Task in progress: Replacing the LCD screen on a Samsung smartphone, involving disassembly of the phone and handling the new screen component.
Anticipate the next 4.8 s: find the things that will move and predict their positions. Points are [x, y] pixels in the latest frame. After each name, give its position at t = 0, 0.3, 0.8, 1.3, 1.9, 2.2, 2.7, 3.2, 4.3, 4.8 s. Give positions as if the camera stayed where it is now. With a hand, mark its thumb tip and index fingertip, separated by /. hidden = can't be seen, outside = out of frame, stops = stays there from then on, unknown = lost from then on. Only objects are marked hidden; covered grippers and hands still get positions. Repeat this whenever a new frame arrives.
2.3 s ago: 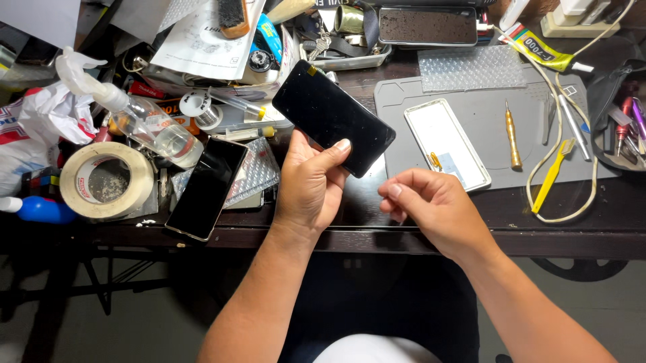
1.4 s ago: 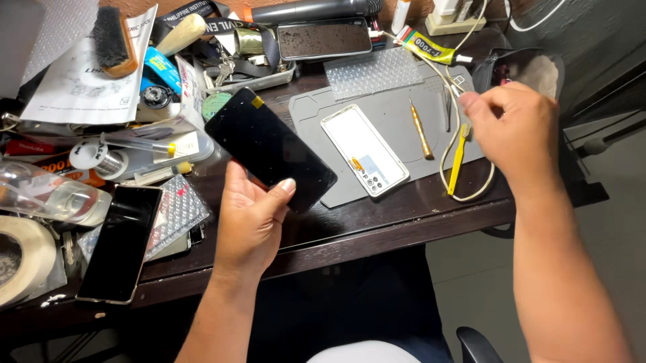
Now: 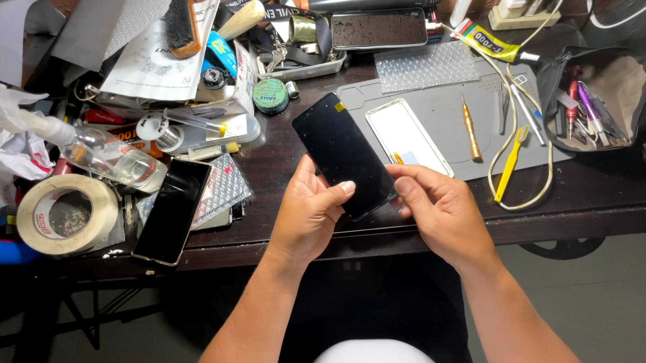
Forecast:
black smartphone with yellow screen sticker: [345, 156] [345, 156] [345, 158] [359, 174] [359, 182] [370, 187] [381, 172] [427, 162] [467, 164] [460, 161]
left hand: [355, 182]/[340, 149] [361, 180]/[344, 147] [356, 185]/[343, 151] [367, 203]/[360, 158] [377, 186]/[366, 172] [389, 194]/[376, 176] [396, 178]/[385, 159] [447, 167]/[434, 143] [486, 171]/[479, 148] [474, 170]/[470, 143]
right hand: [399, 178]/[384, 172] [395, 189]/[390, 174] [385, 184]/[387, 179] [397, 160]/[389, 160] [389, 176]/[380, 170] [403, 148]/[393, 179] [412, 162]/[407, 169] [458, 157]/[453, 160] [530, 120]/[512, 129] [495, 146]/[517, 105]

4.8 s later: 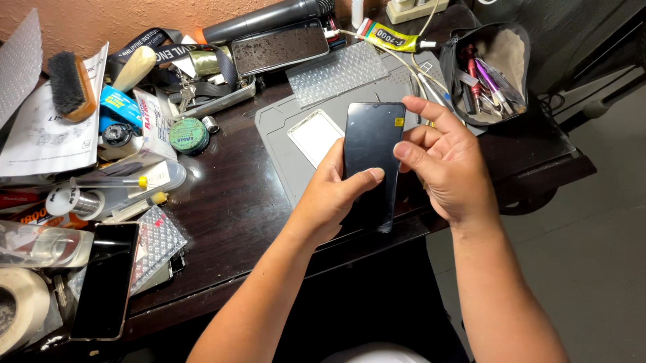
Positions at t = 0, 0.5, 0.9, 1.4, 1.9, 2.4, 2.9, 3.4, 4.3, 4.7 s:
black smartphone with yellow screen sticker: [370, 164] [374, 169] [372, 169] [376, 175] [376, 174] [375, 176] [375, 176] [377, 176] [382, 182] [382, 182]
left hand: [382, 172]/[376, 145] [383, 175]/[378, 146] [380, 173]/[376, 147] [382, 183]/[379, 155] [381, 181]/[380, 150] [382, 185]/[380, 152] [382, 183]/[379, 153] [381, 185]/[379, 151] [381, 194]/[383, 156] [382, 196]/[384, 157]
right hand: [396, 144]/[408, 101] [438, 108]/[419, 121] [390, 163]/[411, 105] [421, 112]/[410, 118] [430, 121]/[425, 98] [410, 126]/[409, 109] [425, 110]/[413, 112] [431, 115]/[429, 111] [446, 108]/[434, 122] [428, 131]/[421, 125]

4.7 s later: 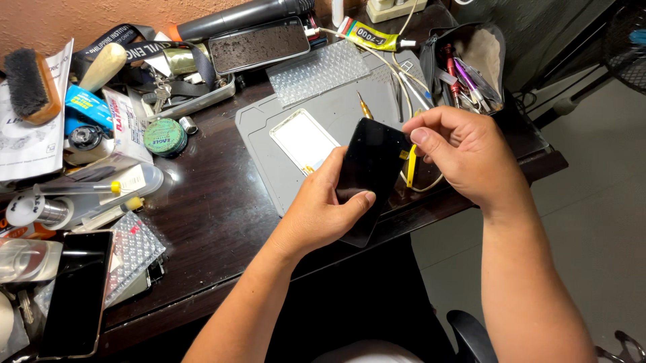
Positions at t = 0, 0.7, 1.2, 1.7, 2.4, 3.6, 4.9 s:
black smartphone with yellow screen sticker: [367, 180] [344, 128] [302, 150] [298, 156] [295, 164] [306, 165] [330, 174]
left hand: [368, 194]/[369, 155] [292, 131]/[315, 112] [292, 137]/[290, 125] [287, 137]/[288, 132] [287, 141]/[284, 143] [316, 142]/[314, 142] [338, 145]/[335, 148]
right hand: [411, 129]/[405, 123] [408, 137]/[407, 115] [351, 163]/[363, 132] [371, 143]/[355, 148] [360, 158]/[349, 160] [355, 169]/[358, 185] [364, 178]/[360, 181]

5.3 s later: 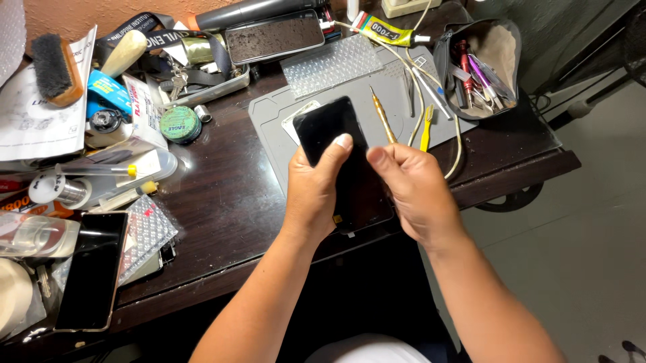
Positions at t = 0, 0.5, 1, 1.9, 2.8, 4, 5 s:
black smartphone with yellow screen sticker: [342, 165] [348, 167] [345, 164] [358, 173] [366, 181] [360, 176] [368, 170]
left hand: [349, 137]/[348, 141] [357, 141]/[353, 142] [355, 136]/[351, 139] [371, 144]/[366, 146] [381, 153]/[379, 151] [375, 147]/[370, 150] [385, 148]/[380, 151]
right hand: [378, 150]/[377, 174] [388, 151]/[386, 179] [379, 155]/[378, 176] [380, 174]/[378, 147] [393, 127]/[399, 164] [382, 149]/[385, 158] [405, 90]/[404, 138]

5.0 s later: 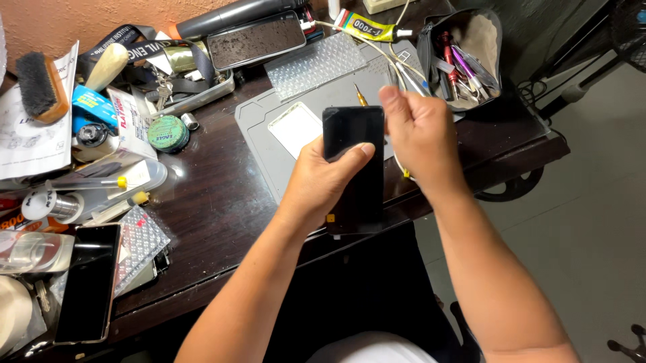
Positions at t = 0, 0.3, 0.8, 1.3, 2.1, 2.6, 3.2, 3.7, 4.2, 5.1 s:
black smartphone with yellow screen sticker: [354, 169] [341, 151] [368, 164] [366, 170] [360, 163] [343, 146] [337, 142] [349, 157] [340, 146] [339, 145]
left hand: [370, 146]/[365, 149] [363, 123]/[358, 125] [382, 139]/[379, 141] [387, 149]/[379, 152] [384, 142]/[379, 142] [357, 117]/[353, 121] [349, 114]/[347, 117] [363, 131]/[362, 135] [345, 122]/[343, 128] [350, 121]/[346, 120]
right hand: [385, 86]/[389, 135] [404, 116]/[396, 101] [383, 147]/[387, 90] [435, 65]/[416, 110] [396, 124]/[392, 158] [373, 164]/[372, 152] [368, 161]/[365, 150] [406, 117]/[405, 103] [378, 187]/[371, 167] [369, 161]/[368, 159]

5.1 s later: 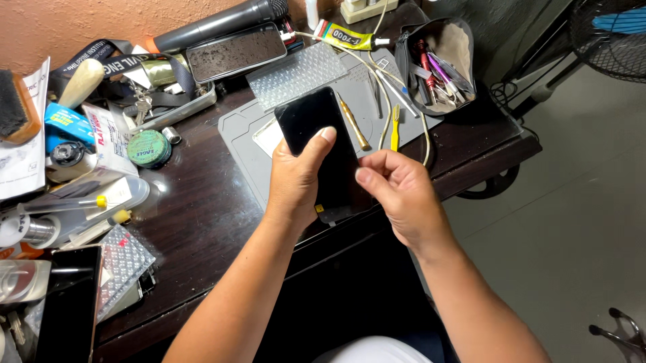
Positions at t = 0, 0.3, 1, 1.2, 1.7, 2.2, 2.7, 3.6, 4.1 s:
black smartphone with yellow screen sticker: [325, 155] [330, 161] [316, 153] [311, 151] [320, 156] [312, 153] [312, 151] stops
left hand: [335, 131]/[331, 130] [342, 133]/[336, 136] [318, 121]/[313, 130] [314, 117]/[310, 126] [324, 124]/[320, 132] [313, 121]/[309, 131] [315, 121]/[309, 126] [314, 120]/[308, 125] [306, 122]/[304, 132]
right hand: [356, 170]/[354, 168] [380, 130]/[370, 152] [362, 190]/[368, 177] [364, 177]/[367, 175] [394, 148]/[383, 192] [370, 186]/[368, 181] [366, 175]/[363, 184] [361, 165]/[361, 184] [401, 151]/[391, 169]

